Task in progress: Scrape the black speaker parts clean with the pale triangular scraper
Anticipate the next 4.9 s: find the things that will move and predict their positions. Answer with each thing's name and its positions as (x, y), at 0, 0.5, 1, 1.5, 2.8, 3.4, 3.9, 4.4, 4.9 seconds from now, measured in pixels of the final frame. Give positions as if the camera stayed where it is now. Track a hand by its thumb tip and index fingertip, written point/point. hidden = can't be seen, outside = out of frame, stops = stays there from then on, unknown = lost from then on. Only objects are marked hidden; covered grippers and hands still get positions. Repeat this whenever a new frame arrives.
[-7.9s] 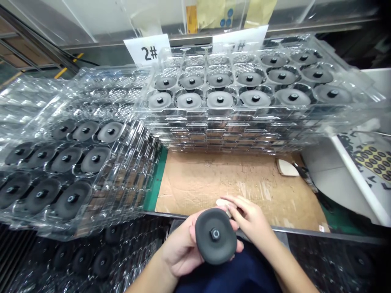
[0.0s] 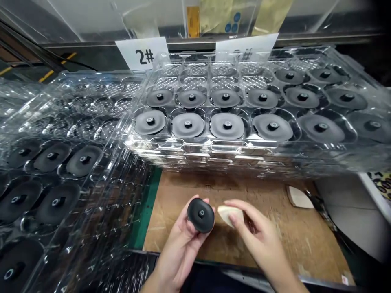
black speaker part: (201, 215) (207, 250) outside outside (222, 280) (224, 275) (204, 237) (208, 247) (219, 265)
pale triangular scraper: (230, 215) (210, 286) (245, 265) (215, 288) (214, 250) (222, 281) (238, 235) (223, 291) (243, 262)
left hand: (191, 221)/(197, 201) (216, 255)/(210, 218) outside/(231, 250) outside outside/(213, 227) outside/(212, 229) (197, 250)/(194, 212) (209, 252)/(204, 217) (214, 270)/(211, 226)
right hand: (227, 222)/(220, 213) (219, 278)/(203, 269) outside/(244, 291) outside (250, 276)/(226, 265) (269, 288)/(247, 272) (236, 236)/(227, 228) (226, 282)/(205, 275) (259, 277)/(236, 267)

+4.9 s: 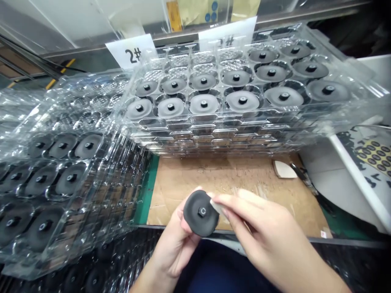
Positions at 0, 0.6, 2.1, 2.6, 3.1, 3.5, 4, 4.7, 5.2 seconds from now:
black speaker part: (202, 213) (202, 216) (194, 217) (205, 229) (205, 237) (205, 242) (198, 231) (191, 218) (188, 230)
pale triangular scraper: (218, 206) (224, 206) (197, 241) (216, 217) (196, 205) (216, 207) (178, 259) (181, 231) (182, 214)
left hand: (196, 214)/(197, 189) (194, 226)/(203, 193) (195, 225)/(195, 193) (202, 239)/(207, 204) unknown
right hand: (229, 213)/(210, 208) (230, 207)/(222, 203) (199, 235)/(180, 230) (225, 234)/(205, 221) (213, 222)/(197, 220) (222, 211)/(215, 205) (203, 239)/(183, 242) (215, 209)/(210, 206) (195, 225)/(178, 214)

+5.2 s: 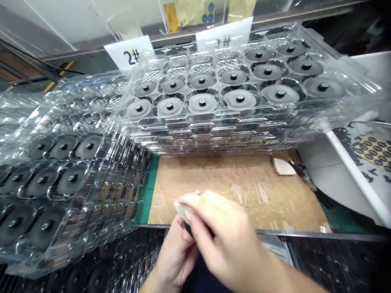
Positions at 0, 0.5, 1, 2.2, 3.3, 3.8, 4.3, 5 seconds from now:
black speaker part: (189, 228) (202, 232) (200, 230) (192, 214) (198, 229) (197, 225) (193, 214) (191, 203)
pale triangular scraper: (183, 212) (197, 205) (225, 213) (222, 215) (194, 217) (228, 212) (202, 198) (221, 205)
left hand: (193, 221)/(195, 195) (196, 237)/(206, 204) (184, 237)/(206, 202) (177, 229)/(190, 192) (190, 232)/(205, 198) (190, 233)/(202, 198) (184, 232)/(187, 191) (182, 212)/(188, 184)
right hand: (196, 222)/(179, 212) (219, 211)/(202, 206) (230, 211)/(223, 207) (227, 209)/(218, 205) (215, 213)/(196, 208) (231, 209)/(224, 205) (218, 211)/(200, 202) (225, 203)/(218, 201)

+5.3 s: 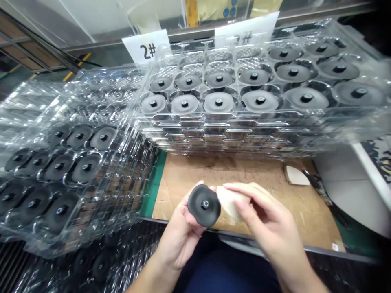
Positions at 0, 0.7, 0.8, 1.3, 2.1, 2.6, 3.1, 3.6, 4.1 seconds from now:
black speaker part: (204, 205) (224, 224) (220, 221) (227, 246) (219, 221) (215, 209) (213, 205) (215, 215) (232, 242)
pale triangular scraper: (231, 202) (228, 201) (211, 236) (236, 193) (220, 234) (237, 201) (208, 224) (234, 215) (218, 214)
left hand: (199, 213)/(200, 184) (222, 230)/(226, 201) (227, 220)/(235, 210) (210, 232)/(241, 219) unknown
right hand: (230, 205)/(220, 195) (243, 232)/(223, 213) (230, 241)/(208, 233) (242, 199)/(230, 191) (237, 233)/(216, 236) (238, 204)/(230, 197) (223, 222)/(206, 213) (240, 221)/(224, 210) (236, 218)/(218, 217)

